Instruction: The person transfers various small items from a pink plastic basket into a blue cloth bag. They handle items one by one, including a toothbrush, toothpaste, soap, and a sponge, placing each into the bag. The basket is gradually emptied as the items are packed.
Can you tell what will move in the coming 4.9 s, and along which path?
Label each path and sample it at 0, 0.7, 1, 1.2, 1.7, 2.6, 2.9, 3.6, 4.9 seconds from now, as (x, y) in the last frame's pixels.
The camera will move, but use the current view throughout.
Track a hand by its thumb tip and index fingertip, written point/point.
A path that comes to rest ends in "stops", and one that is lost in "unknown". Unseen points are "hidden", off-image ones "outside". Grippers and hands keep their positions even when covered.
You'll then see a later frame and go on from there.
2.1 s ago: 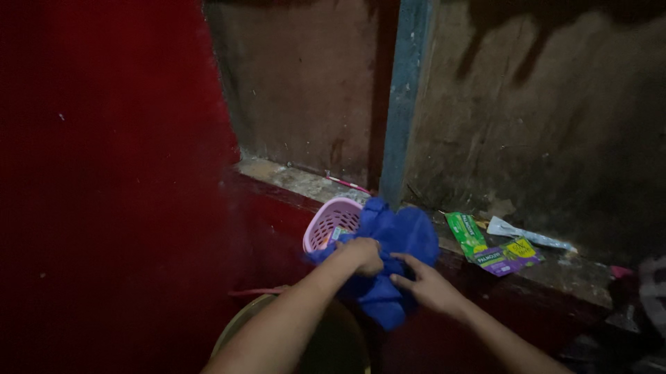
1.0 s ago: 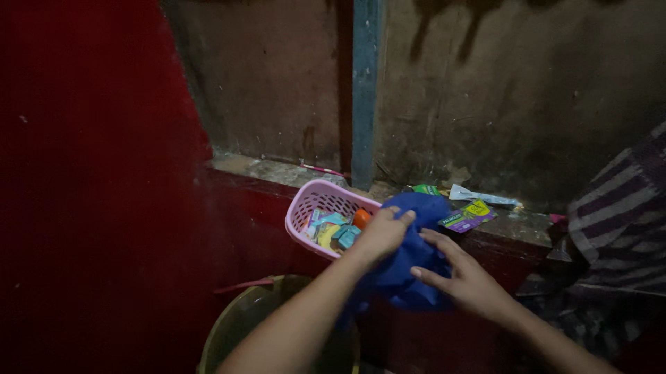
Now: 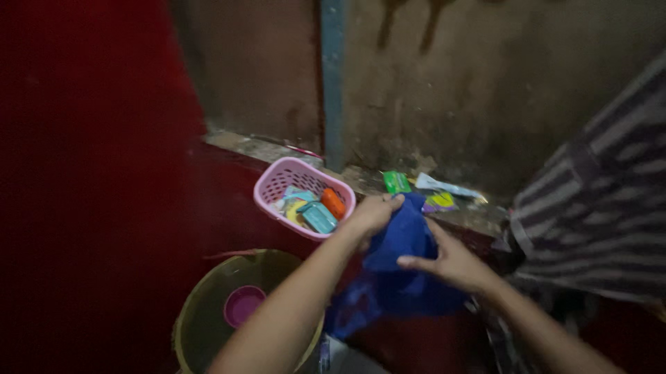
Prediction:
blue cloth bag: (401, 268) (365, 272) (335, 267) (329, 260) (310, 237) (344, 224) (334, 232) (342, 234) (241, 247)
left hand: (403, 197)/(410, 208) (358, 251)/(339, 225) (304, 229)/(312, 234) (275, 205)/(288, 210) (296, 206)/(296, 207) (318, 204)/(328, 212) (295, 195)/(300, 199) (317, 208)/(321, 209) (169, 211)/(168, 200)
right hand: (402, 261)/(408, 217) (391, 217)/(373, 224) (364, 220)/(350, 228) (364, 223)/(346, 229) (326, 212)/(333, 209) (368, 210)/(366, 199) (384, 196)/(380, 209) (371, 207)/(360, 214) (290, 229)/(273, 215)

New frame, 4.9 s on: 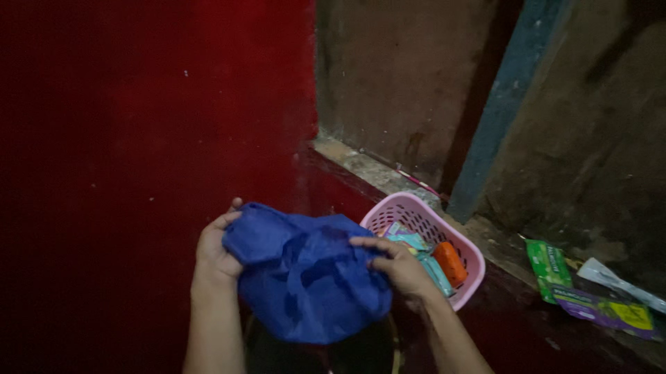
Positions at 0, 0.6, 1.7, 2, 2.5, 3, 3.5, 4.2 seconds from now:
blue cloth bag: (309, 275) (296, 294) (334, 278) (338, 275) (340, 272) (332, 270) (332, 271) (338, 276)
crumpled teal packet: (435, 272) (435, 272) (421, 260) (448, 233) (491, 218) stops
teal and peach tube with white cap: (406, 241) (406, 241) (406, 241) (406, 241) (406, 241) (406, 241) (406, 241) (383, 235)
left hand: (240, 213)/(241, 200) (256, 243)/(270, 215) (319, 225)/(333, 199) (324, 223)/(338, 196) (323, 225)/(338, 197) (316, 226)/(332, 197) (314, 227)/(332, 199) (323, 228)/(341, 201)
right hand: (370, 268)/(353, 244) (381, 255)/(372, 239) (404, 274)/(428, 248) (435, 237)/(467, 219) (486, 212)/(522, 225) (490, 217)/(525, 225) (384, 246)/(379, 234) (385, 244)/(386, 233)

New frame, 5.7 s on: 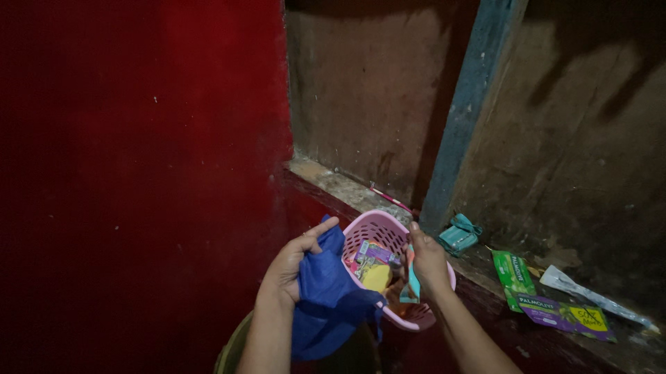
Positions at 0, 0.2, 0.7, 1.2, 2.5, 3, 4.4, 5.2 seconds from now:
blue cloth bag: (328, 299) (330, 299) (343, 307) (357, 305) (358, 316) (352, 307) (361, 302) (385, 302)
teal and peach tube with white cap: (411, 275) (415, 271) (400, 263) (401, 256) (393, 248) (401, 253) (486, 238) (486, 238)
left hand: (320, 249)/(338, 220) (320, 249)/(338, 221) (362, 250)/(368, 252) (383, 247)/(387, 252) (396, 265)/(393, 260) (388, 260)/(384, 258) (372, 251)/(374, 235) (434, 241)/(445, 221)
right hand: (416, 223)/(409, 248) (424, 223)/(407, 235) (403, 229)/(404, 218) (417, 213)/(410, 207) (395, 235)/(396, 221) (412, 241)/(411, 228) (496, 244)/(528, 234) (522, 278)/(525, 278)

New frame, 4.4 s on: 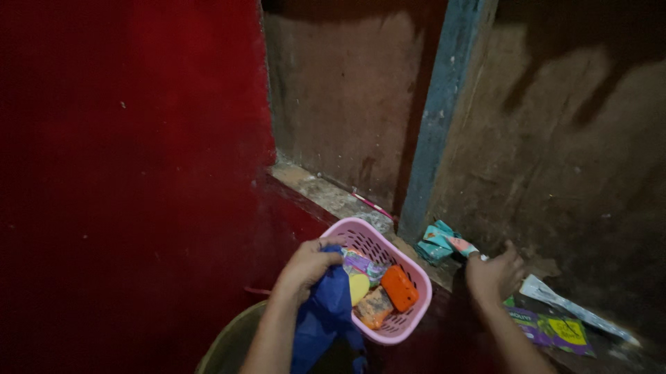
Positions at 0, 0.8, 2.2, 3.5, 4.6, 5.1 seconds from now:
blue cloth bag: (328, 312) (350, 312) (337, 323) (336, 328) (294, 314) (243, 293)
green Palmolive sachet: (509, 301) (495, 293) (348, 257) (316, 250) (321, 267) (275, 291)
left hand: (340, 259)/(346, 242) (403, 250)/(415, 229) (366, 244)/(372, 250) (338, 236)/(347, 236) (292, 251)/(314, 220) (229, 245)/(259, 205)
right hand: (473, 252)/(506, 242) (502, 287)/(505, 286) (378, 246)/(372, 247) (356, 275)/(362, 280) (357, 251)/(354, 242) (289, 296)/(299, 293)

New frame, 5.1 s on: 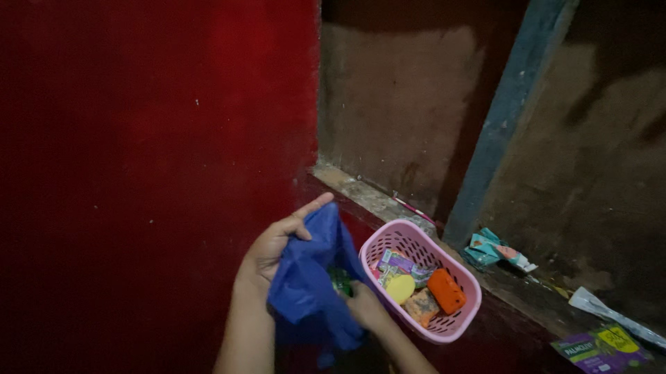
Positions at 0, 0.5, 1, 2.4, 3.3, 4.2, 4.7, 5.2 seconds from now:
blue cloth bag: (315, 280) (308, 285) (359, 287) (509, 322) (511, 339) (519, 352) (520, 355) (518, 362)
purple Palmolive sachet: (604, 350) (604, 350) (604, 350) (635, 356) (634, 280) (608, 289) (615, 291) (607, 298)
left hand: (305, 234)/(329, 199) (270, 229)/(287, 192) (273, 241)/(278, 218) (441, 239)/(442, 229) (563, 275)/(554, 280) (540, 280)/(537, 282) (540, 279)/(541, 283) (537, 281)/(536, 285)
right hand: (337, 290)/(344, 288) (340, 309)/(361, 272) (403, 290)/(416, 258) outside/(599, 336) (605, 279)/(582, 275) (566, 266)/(548, 268) (567, 276)/(553, 272) (598, 281)/(578, 279)

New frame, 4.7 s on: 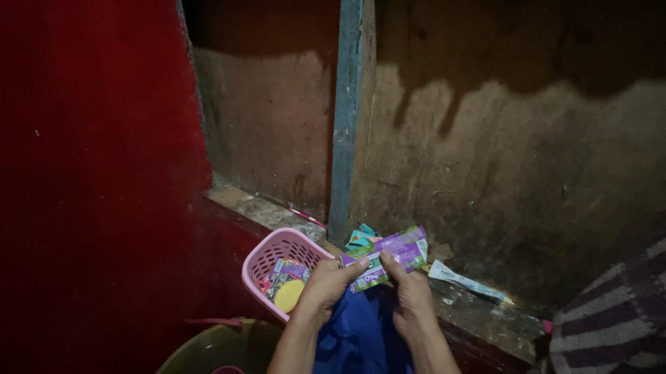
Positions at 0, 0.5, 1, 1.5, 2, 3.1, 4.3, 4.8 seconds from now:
blue cloth bag: (356, 330) (355, 337) (332, 327) (246, 315) (155, 317) (178, 303) (216, 314) (221, 315)
pink shampoo sachet: (266, 285) (266, 285) hidden hidden hidden (258, 287) (258, 241) (228, 238)
left hand: (366, 262)/(371, 265) (364, 264)/(369, 268) (330, 272)/(336, 258) (229, 258)/(245, 221) (133, 261)/(146, 219) (157, 254)/(170, 222) (262, 264)/(253, 234) (230, 237)/(237, 243)
right hand: (385, 255)/(381, 254) (408, 255)/(400, 256) (397, 256)/(393, 257) (269, 318)/(252, 310) (227, 295)/(219, 289) (271, 287)/(272, 292) (281, 219)/(265, 229) (250, 246)/(258, 232)

